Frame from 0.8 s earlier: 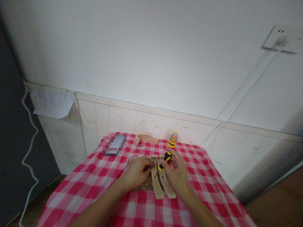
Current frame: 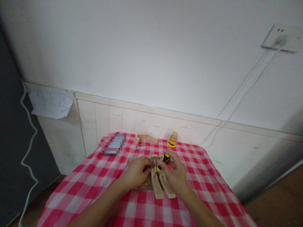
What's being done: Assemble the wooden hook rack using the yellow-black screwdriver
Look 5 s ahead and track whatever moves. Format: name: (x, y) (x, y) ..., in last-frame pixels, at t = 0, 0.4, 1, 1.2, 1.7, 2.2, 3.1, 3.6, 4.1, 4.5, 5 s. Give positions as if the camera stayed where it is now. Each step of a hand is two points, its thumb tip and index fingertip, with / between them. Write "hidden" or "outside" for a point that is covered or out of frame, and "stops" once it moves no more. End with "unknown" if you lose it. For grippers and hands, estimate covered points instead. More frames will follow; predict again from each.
right hand: (161, 160)/(161, 151) (162, 161)/(160, 152) (159, 161)/(161, 152) (158, 160)/(161, 153) (162, 156)/(164, 146) (162, 157)/(163, 145) (160, 158)/(162, 150) (163, 157)/(166, 151) (161, 161)/(164, 153) (163, 161)/(162, 151) (161, 162)/(162, 155)

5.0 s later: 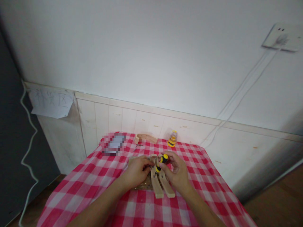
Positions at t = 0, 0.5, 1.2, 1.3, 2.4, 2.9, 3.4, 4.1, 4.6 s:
yellow-black screwdriver: (162, 164) (162, 164) (163, 158) stops
right hand: (160, 162)/(162, 155) (158, 162)/(166, 160) (161, 157)/(164, 151) (161, 157)/(163, 147) (159, 158)/(163, 153) (162, 158)/(161, 148) (159, 157)/(162, 150) (162, 157)/(159, 147) (159, 156)/(162, 152)

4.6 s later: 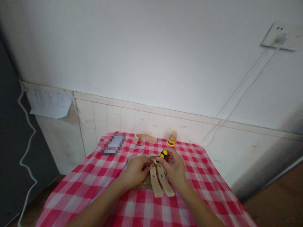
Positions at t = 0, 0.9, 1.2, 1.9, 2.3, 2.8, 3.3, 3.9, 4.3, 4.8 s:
yellow-black screwdriver: (161, 158) (160, 156) (160, 157) (160, 157) (160, 157) (161, 158) (163, 162) stops
right hand: (158, 156)/(162, 152) (159, 157)/(159, 148) (157, 157)/(161, 151) (160, 157)/(159, 147) (158, 157)/(160, 149) (159, 156)/(161, 150) (161, 159)/(163, 152) (160, 163)/(158, 152) (158, 162)/(161, 157) (156, 162)/(161, 155)

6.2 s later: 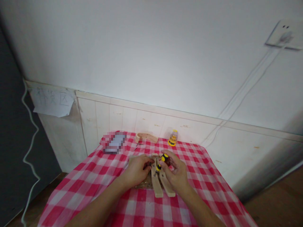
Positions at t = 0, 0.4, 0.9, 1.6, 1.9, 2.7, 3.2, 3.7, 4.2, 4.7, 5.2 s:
yellow-black screwdriver: (161, 163) (162, 163) (163, 163) (162, 163) (162, 163) (163, 163) (163, 163) (163, 163) (164, 163) (167, 161) (165, 157)
left hand: (149, 166)/(154, 163) (150, 166)/(154, 164) (150, 166)/(154, 164) (149, 166)/(154, 165) (149, 166)/(154, 164) (149, 166)/(154, 163) (149, 166)/(154, 164) (149, 166)/(154, 164) (150, 166)/(154, 164) (149, 176)/(153, 167) (151, 177)/(153, 165)
right hand: (161, 160)/(160, 152) (159, 160)/(161, 153) (158, 161)/(163, 154) (162, 160)/(161, 152) (161, 160)/(161, 153) (160, 160)/(162, 152) (163, 161)/(161, 150) (163, 160)/(162, 152) (162, 160)/(162, 152) (166, 156)/(167, 149) (163, 155)/(166, 147)

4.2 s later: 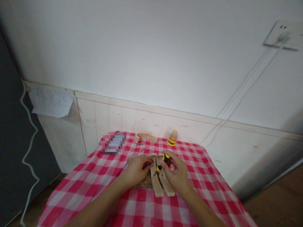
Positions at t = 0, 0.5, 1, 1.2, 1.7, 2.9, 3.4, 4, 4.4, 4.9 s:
yellow-black screwdriver: (163, 163) (166, 161) (164, 157) (162, 157) stops
left hand: (149, 166)/(154, 164) (149, 176)/(153, 166) stops
right hand: (161, 160)/(161, 152) (165, 156)/(166, 149) (162, 155)/(165, 147) (161, 155)/(164, 148) (161, 154)/(163, 146) (161, 157)/(160, 148) (160, 156)/(163, 149) (159, 156)/(161, 147) stops

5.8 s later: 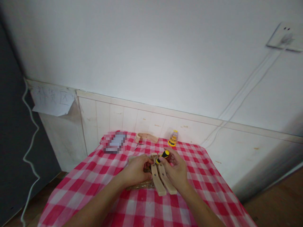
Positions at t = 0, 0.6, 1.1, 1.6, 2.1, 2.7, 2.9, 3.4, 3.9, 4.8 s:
yellow-black screwdriver: (162, 157) (164, 161) (164, 162) (164, 163) (163, 163) (164, 164) (164, 165) (163, 164) (163, 164) hidden
left hand: (150, 176)/(153, 165) (151, 176)/(153, 166) (151, 176)/(152, 165) (151, 176)/(153, 166) (152, 176)/(153, 165) (151, 176)/(152, 166) (151, 176)/(152, 166) (150, 176)/(152, 165) (150, 176)/(152, 166) (145, 167)/(150, 159)
right hand: (161, 156)/(163, 148) (163, 159)/(163, 151) (163, 160)/(162, 148) (165, 161)/(162, 148) (163, 162)/(161, 152) (161, 161)/(165, 160) (160, 161)/(165, 159) (163, 162)/(160, 151) (160, 161)/(159, 156) unknown

